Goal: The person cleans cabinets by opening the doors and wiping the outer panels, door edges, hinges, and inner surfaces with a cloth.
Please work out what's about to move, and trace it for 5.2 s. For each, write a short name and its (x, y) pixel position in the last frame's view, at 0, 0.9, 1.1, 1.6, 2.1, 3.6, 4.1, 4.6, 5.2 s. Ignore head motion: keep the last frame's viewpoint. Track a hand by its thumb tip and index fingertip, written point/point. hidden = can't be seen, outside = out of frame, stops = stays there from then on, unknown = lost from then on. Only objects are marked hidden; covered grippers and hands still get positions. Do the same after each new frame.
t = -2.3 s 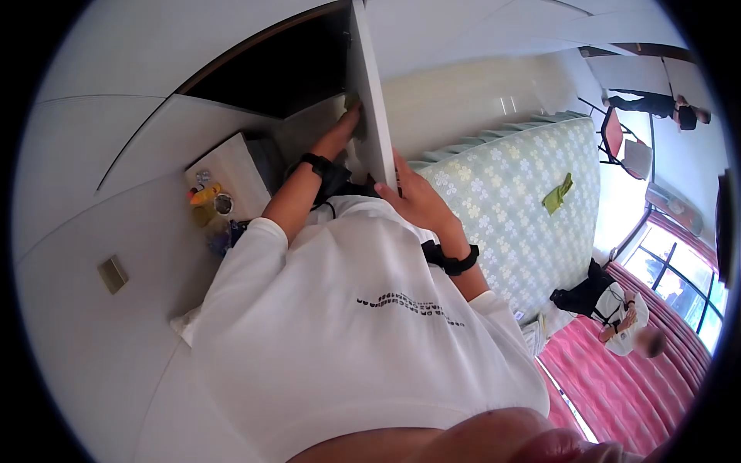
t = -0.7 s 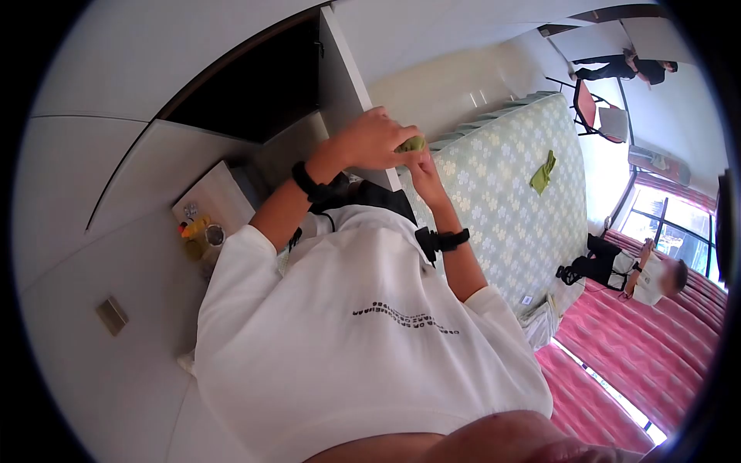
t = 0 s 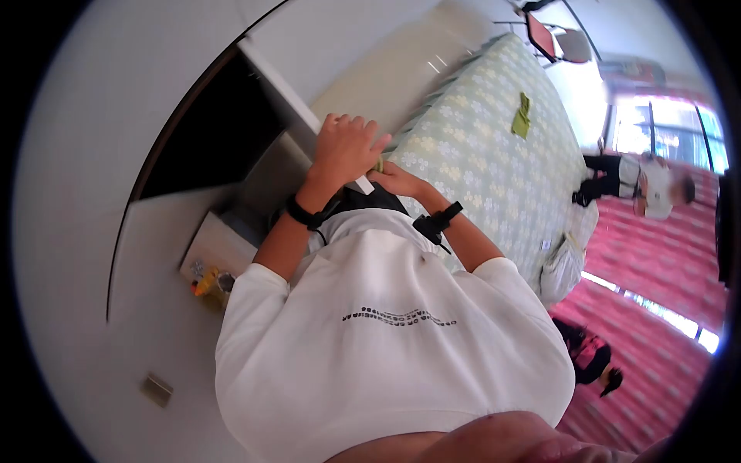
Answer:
green cleaning cloth: (377, 166) (359, 90) (372, 102) (399, 128) hidden (384, 127) (372, 146) (374, 145) (393, 142)
small white cabinet door: (301, 119) (329, 86) (331, 84) (325, 81) (320, 84) (330, 94) (317, 104) stops
left hand: (384, 138)/(367, 134) (417, 100)/(397, 98) (418, 100)/(398, 98) (417, 112)/(405, 104) (412, 118)/(403, 109) (405, 107)/(388, 104) (394, 120)/(380, 115) (396, 118)/(384, 113) (398, 116)/(379, 117)
right hand: (364, 175)/(356, 171) (389, 115)/(375, 110) (380, 115)/(369, 115) (392, 128)/(382, 131) (383, 123)/(375, 118) (379, 140)/(372, 143) (364, 154)/(361, 156) (361, 148)/(349, 147) (385, 154)/(371, 146)

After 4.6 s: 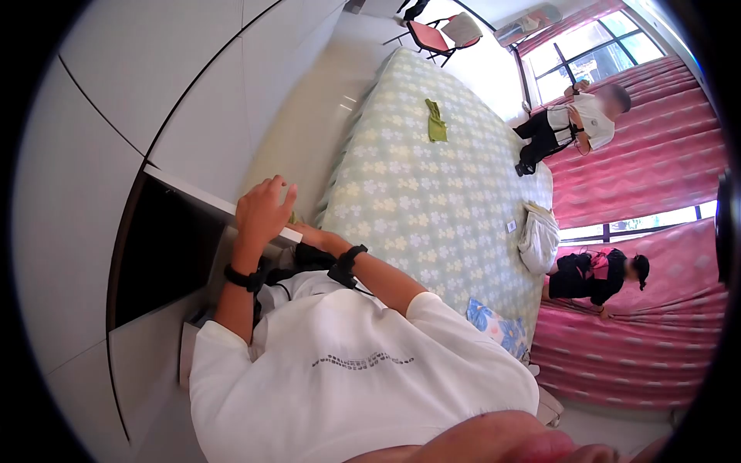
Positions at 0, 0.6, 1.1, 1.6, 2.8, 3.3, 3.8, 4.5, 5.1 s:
green cleaning cloth: (293, 218) (304, 210) (283, 239) (286, 253) hidden (244, 207) (246, 226) (242, 273) (200, 252)
small white cabinet door: (220, 205) (219, 207) (215, 220) (210, 223) (207, 225) (215, 212) (192, 223) (190, 247) (179, 255)
left hand: (293, 188)/(282, 187) (294, 186)/(280, 193) (286, 210)/(273, 216) (274, 216)/(268, 221) (267, 224)/(262, 226) (284, 205)/(279, 205) (246, 237)/(242, 227) (221, 311)/(203, 301) (185, 330)/(183, 344)
right hand: (281, 225)/(273, 228) (299, 225)/(288, 221) (277, 252)/(282, 258) (271, 256)/(278, 261) (254, 245)/(270, 249) (263, 218)/(264, 233) (225, 230)/(226, 245) (234, 277)/(242, 280) (196, 272)/(206, 274)

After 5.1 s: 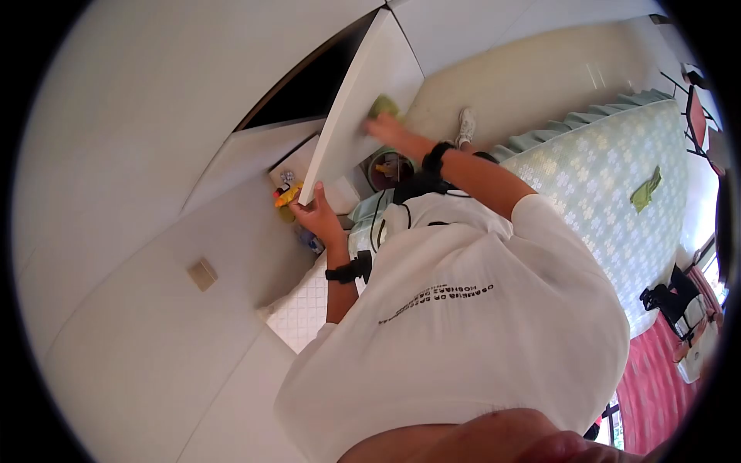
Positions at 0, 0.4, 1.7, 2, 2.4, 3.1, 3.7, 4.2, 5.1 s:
green cleaning cloth: (383, 110) (382, 60) outside outside outside outside outside outside outside
small white cabinet door: (361, 110) (348, 97) (361, 85) (363, 62) stops
left hand: (316, 184)/(303, 190) (294, 169)/(283, 183) (314, 88)/(269, 106) (350, 62)/(301, 62) (469, 18)/outside (446, 7)/outside (453, 6)/outside (521, 2)/outside outside
right hand: (366, 125)/(373, 131) (371, 79)/(388, 88) (469, 14)/(470, 8) (464, 11)/(467, 8) outside outside outside outside outside

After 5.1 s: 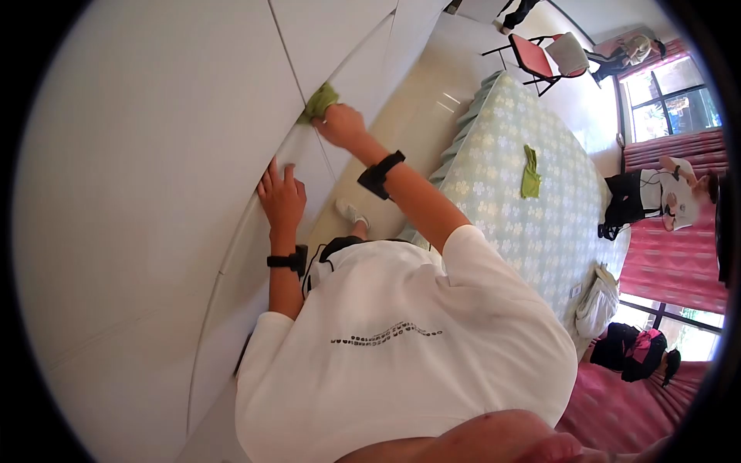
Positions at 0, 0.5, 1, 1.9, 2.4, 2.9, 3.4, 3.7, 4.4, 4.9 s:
green cleaning cloth: (320, 103) (248, 106) (280, 100) (317, 95) (276, 172) (268, 194) (320, 96) (353, 59) (369, 49) (389, 27)
left hand: (294, 184)/(291, 169) (289, 207)/(292, 191) (140, 305)/(112, 308) (144, 314)/(115, 319) (144, 312)/(116, 318) (148, 312)/(117, 318) (129, 297)/(102, 314) (212, 183)/(188, 172) (344, 123)/(348, 100) (361, 96)/(356, 73)
right hand: (321, 117)/(335, 116) (248, 85)/(276, 90) outside (309, 111)/(327, 105) (282, 190)/(300, 182) (275, 215)/(290, 208) (318, 117)/(334, 120) (345, 78)/(361, 82) (358, 61)/(369, 66) (380, 39)/(390, 42)

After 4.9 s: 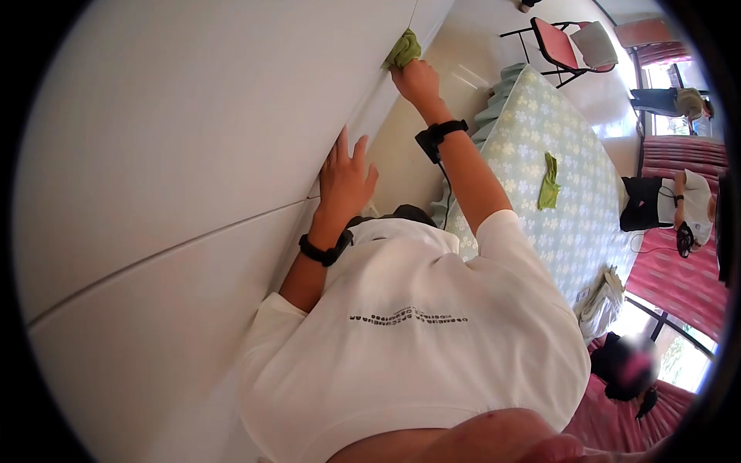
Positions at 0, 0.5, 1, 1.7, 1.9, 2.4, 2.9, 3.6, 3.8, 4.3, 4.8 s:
green cleaning cloth: (403, 51) (402, 49) (385, 79) (360, 100) (322, 141) (332, 180) (333, 207) (396, 221) (450, 216) (600, 183) (584, 174)
tall white cabinet door: (197, 116) (197, 116) (197, 116) (197, 116) (197, 116) (197, 116) (300, 92) (429, 93) (498, 121) (558, 101) (566, 89)
left hand: (373, 169)/(366, 139) (372, 163)/(366, 137) (372, 160)/(368, 138) (375, 170)/(377, 153) (360, 215)/(363, 202) (327, 269)/(287, 259) (354, 294)/(334, 286) (407, 271)/(399, 223) (459, 268)/(473, 222) (543, 201)/(571, 170) (562, 173)/(577, 155)
right hand: (392, 69)/(404, 70) (389, 69)/(404, 73) (393, 101)/(403, 99) (362, 129)/(376, 123) (322, 178)/(354, 164) (299, 201)/(318, 195) (342, 204)/(330, 190) (412, 200)/(401, 192) (472, 200)/(459, 195) (618, 186)/(604, 164) (583, 171)/(580, 171)

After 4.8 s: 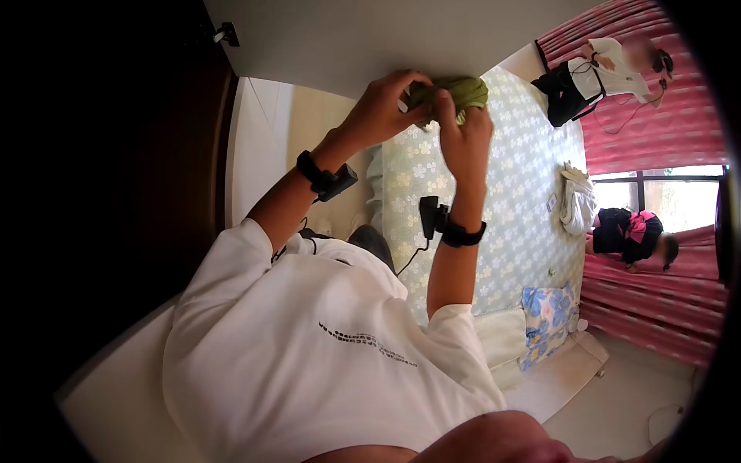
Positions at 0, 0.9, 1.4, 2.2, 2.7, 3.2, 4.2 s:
green cleaning cloth: (448, 97) (442, 106) hidden hidden (379, 87) (250, 57) (215, 12)
tall white cabinet door: (370, 35) (368, 60) (441, 68) (434, 72) (426, 35) (396, 4) outside
left hand: (428, 111)/(432, 85) (433, 125)/(460, 119) outside (299, 37)/(252, 24) (399, 107)/(376, 82) (259, 53)/(242, 50) (240, 7)/(208, 4)
right hand: (442, 95)/(444, 98) (560, 27)/(503, 3) (542, 36)/(524, 28) (503, 77)/(487, 69) (497, 52)/(499, 50) (443, 59)/(455, 53) (486, 62)/(469, 56)

